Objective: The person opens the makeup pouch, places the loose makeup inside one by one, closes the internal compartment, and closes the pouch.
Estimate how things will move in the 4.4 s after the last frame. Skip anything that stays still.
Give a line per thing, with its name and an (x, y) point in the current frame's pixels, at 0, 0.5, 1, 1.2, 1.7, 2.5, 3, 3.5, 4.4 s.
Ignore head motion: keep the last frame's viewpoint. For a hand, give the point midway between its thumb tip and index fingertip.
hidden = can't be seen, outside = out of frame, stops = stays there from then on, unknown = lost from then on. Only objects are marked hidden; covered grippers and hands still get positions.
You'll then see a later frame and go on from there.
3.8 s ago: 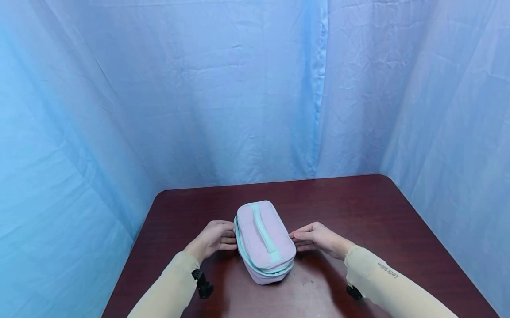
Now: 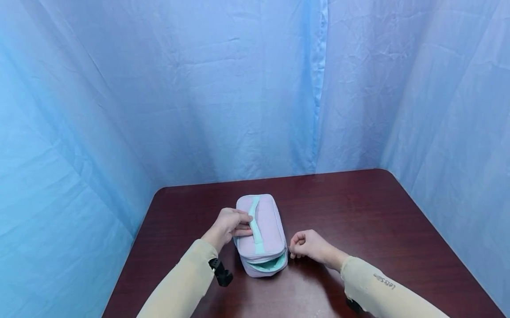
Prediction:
lilac makeup pouch with mint handle: (261, 234) (258, 231) (259, 232) (259, 232) (260, 232) (259, 233) (258, 233) (252, 234) (248, 241)
left hand: (253, 216) (251, 223) (251, 222) (253, 209) (277, 204) (287, 223) (284, 222) (276, 214) (265, 210)
right hand: (292, 250) (295, 230) (294, 230) (294, 231) (294, 231) (294, 230) (295, 230) (294, 232) (292, 233)

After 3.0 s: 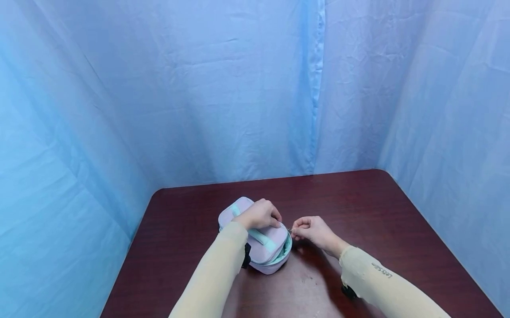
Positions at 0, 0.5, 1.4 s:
lilac makeup pouch with mint handle: (256, 234) (250, 235) (246, 241)
left hand: (283, 223) (275, 215) (263, 211)

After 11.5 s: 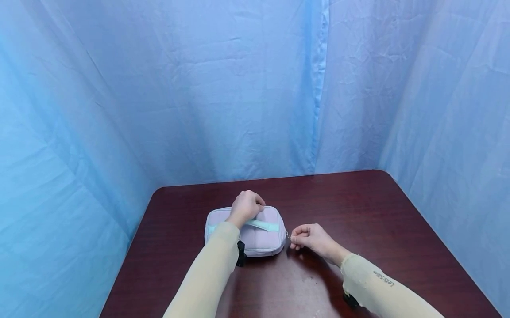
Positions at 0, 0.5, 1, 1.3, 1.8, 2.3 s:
left hand: (265, 206) (259, 204) (253, 202) (253, 202) (257, 203) (262, 205)
right hand: (292, 239) (290, 243) (287, 244) (287, 246) (287, 250) (287, 253)

